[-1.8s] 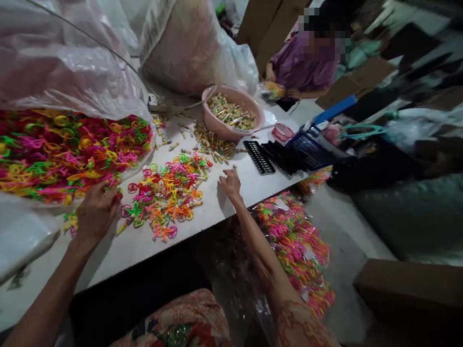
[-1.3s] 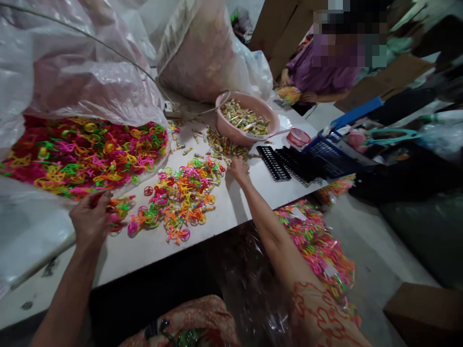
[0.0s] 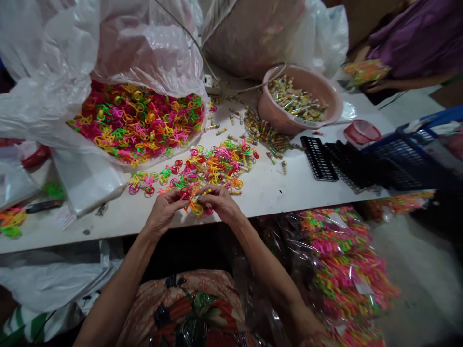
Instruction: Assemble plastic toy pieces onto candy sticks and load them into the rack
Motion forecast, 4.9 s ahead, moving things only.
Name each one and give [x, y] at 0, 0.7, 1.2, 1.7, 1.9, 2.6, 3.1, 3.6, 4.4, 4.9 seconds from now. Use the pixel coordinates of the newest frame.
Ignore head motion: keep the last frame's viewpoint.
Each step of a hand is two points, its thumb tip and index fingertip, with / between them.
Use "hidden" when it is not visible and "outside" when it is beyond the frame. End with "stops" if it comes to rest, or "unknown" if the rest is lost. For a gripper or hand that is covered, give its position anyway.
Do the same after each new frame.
orange and green toy bicycle: [192, 201] [197, 210] hidden hidden hidden hidden hidden hidden hidden hidden
green and pink toy bicycle: hidden hidden hidden [163, 168] [166, 172] [198, 199] [202, 205] [205, 213] hidden hidden
wrapped candy stick: hidden hidden hidden hidden [286, 165] [209, 190] [208, 196] [207, 204] hidden hidden
left hand: [192, 203]/[188, 195] [198, 207]/[194, 197] [172, 177]/[171, 170] [171, 167]/[162, 172] [174, 174]/[167, 175] [200, 192]/[199, 188] [200, 198]/[197, 195] [206, 206]/[201, 202] [173, 195]/[174, 183] [183, 186]/[174, 182]
right hand: [197, 197]/[199, 194] [200, 208]/[203, 204] [220, 174]/[220, 167] [279, 172]/[277, 167] [289, 168]/[285, 165] [207, 188]/[206, 191] [208, 192]/[208, 196] [208, 203]/[208, 205] [221, 169]/[218, 169] [275, 154]/[272, 156]

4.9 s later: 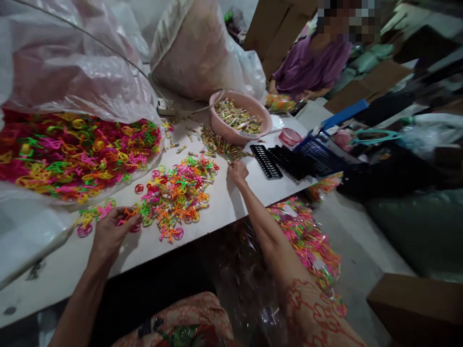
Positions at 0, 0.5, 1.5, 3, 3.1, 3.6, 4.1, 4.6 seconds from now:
orange and magenta toy bicycle: [129, 217] [160, 224] [166, 242] hidden hidden hidden hidden hidden
pink toy bicycle with green and red wheels: hidden [103, 213] [103, 213] [103, 213] [126, 212] [117, 210] [141, 225] [144, 228]
wrapped candy stick: [230, 164] [174, 216] [172, 233] hidden hidden hidden hidden hidden
wrapped candy stick: hidden hidden hidden hidden hidden [234, 173] [173, 208] [170, 214]
left hand: [143, 213]/[133, 211] [160, 217]/[157, 214] [168, 238]/[171, 236] [120, 209]/[116, 216] [125, 212]/[121, 214] [126, 209]/[119, 207] [158, 223]/[151, 214] [157, 224]/[151, 216]
right hand: [231, 164]/[229, 165] [172, 212]/[173, 214] [173, 236]/[172, 230] [233, 166]/[230, 162] [237, 164]/[232, 161] [232, 167]/[231, 171] [168, 204]/[174, 206] [167, 212]/[173, 211]

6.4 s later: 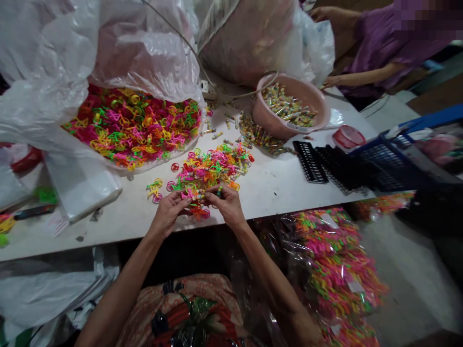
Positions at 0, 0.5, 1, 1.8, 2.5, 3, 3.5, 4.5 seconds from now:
yellow toy bicycle with magenta wheel: [155, 190] [150, 187] [176, 205] [186, 212] [193, 213] [195, 208] [197, 215] hidden
wrapped candy stick: [220, 193] [220, 188] [203, 198] [194, 206] [182, 244] [202, 206] [203, 209] hidden
left hand: [191, 196]/[189, 190] [156, 186]/[152, 182] [186, 202]/[185, 200] [189, 218]/[192, 203] [193, 222]/[195, 209] [196, 212]/[195, 198] [197, 216]/[195, 202] [196, 205]/[188, 185]
right hand: [204, 190]/[205, 192] [214, 190]/[210, 186] [196, 197]/[200, 197] [195, 207]/[195, 204] [188, 237]/[188, 237] [200, 206]/[200, 203] [206, 211]/[204, 208] [211, 204]/[212, 190]

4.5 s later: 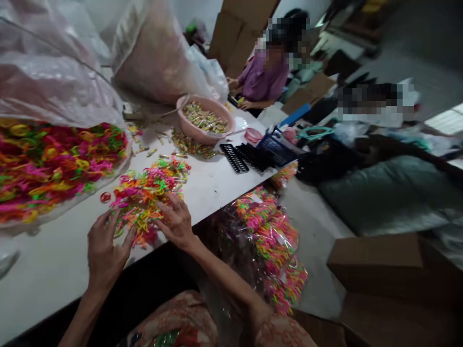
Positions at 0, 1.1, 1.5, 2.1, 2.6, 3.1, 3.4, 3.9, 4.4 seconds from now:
black plastic slotted rack: [234, 158] [230, 164] [223, 175] [215, 175] [207, 176] [220, 160] [96, 236] [98, 242] [109, 246]
left hand: [137, 228]/[124, 211] [132, 219]/[129, 204] [125, 224]/[123, 210] [129, 235]/[130, 224] [138, 236]/[137, 226] [126, 232]/[128, 225] [64, 231]/[72, 221] [74, 245]/[44, 233] [89, 256]/[77, 242]
right hand: [155, 221]/[154, 207] [227, 177]/[228, 172] [226, 178]/[232, 173] unknown

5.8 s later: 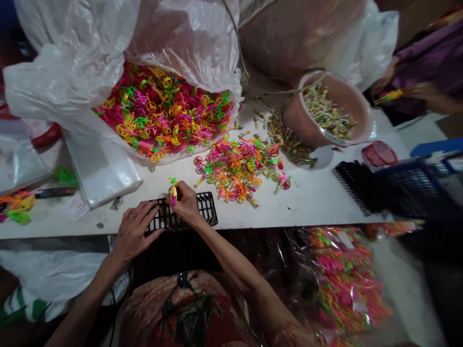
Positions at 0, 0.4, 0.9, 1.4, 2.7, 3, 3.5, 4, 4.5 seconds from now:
black plastic slotted rack: [181, 212] [194, 207] [194, 207] [192, 208] [209, 213] [210, 213] [207, 214] [205, 218] [212, 217]
yellow and magenta toy on candy stick: [173, 192] [185, 193] [167, 202] [156, 202] [172, 206] [174, 203] [173, 205] [171, 207] [178, 203]
green and pink toy on candy stick: hidden hidden hidden hidden [186, 199] [192, 208] [181, 226] [172, 241] [176, 237]
left hand: [163, 224]/[164, 205] [167, 213]/[162, 191] [157, 211]/[161, 191] [159, 206]/[162, 206] [171, 195]/[173, 182] [172, 194]/[180, 191] [171, 194]/[179, 191] [181, 214]/[171, 187] [185, 208]/[180, 187]
right hand: [170, 197]/[174, 196] [174, 201]/[176, 199] [164, 203]/[161, 207] [198, 178]/[200, 173] [185, 204]/[185, 192] [185, 214]/[184, 208] [181, 230]/[176, 226] [225, 214]/[218, 208] [269, 186]/[260, 184]

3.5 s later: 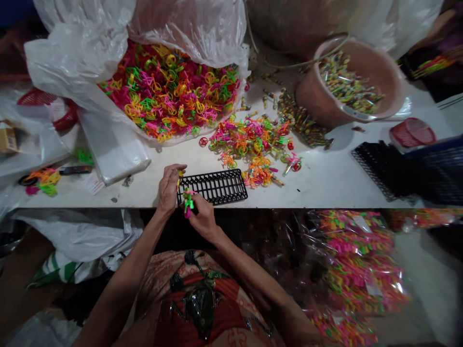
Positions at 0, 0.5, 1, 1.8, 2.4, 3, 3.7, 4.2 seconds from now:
green and pink toy on candy stick: [188, 202] [179, 212] [183, 210] [182, 207] [185, 211] hidden hidden hidden
orange and red toy on candy stick: hidden hidden [279, 161] [191, 175] [188, 177] [187, 172] [186, 175] [189, 170]
pink and yellow toy on candy stick: hidden hidden hidden hidden [274, 175] [230, 186] [187, 198] [190, 205]
left hand: [177, 168]/[185, 168] [187, 186]/[177, 162] [191, 182]/[185, 163] [187, 182]/[185, 162] [191, 187]/[189, 167] [193, 184]/[193, 165] [199, 188]/[196, 165] [197, 183]/[198, 166]
right hand: [188, 206]/[183, 202] [231, 192]/[223, 186] [277, 165]/[267, 164] [189, 178]/[189, 182] [278, 176]/[267, 171] [226, 196]/[226, 194] [195, 203]/[188, 197] [267, 170]/[259, 172]

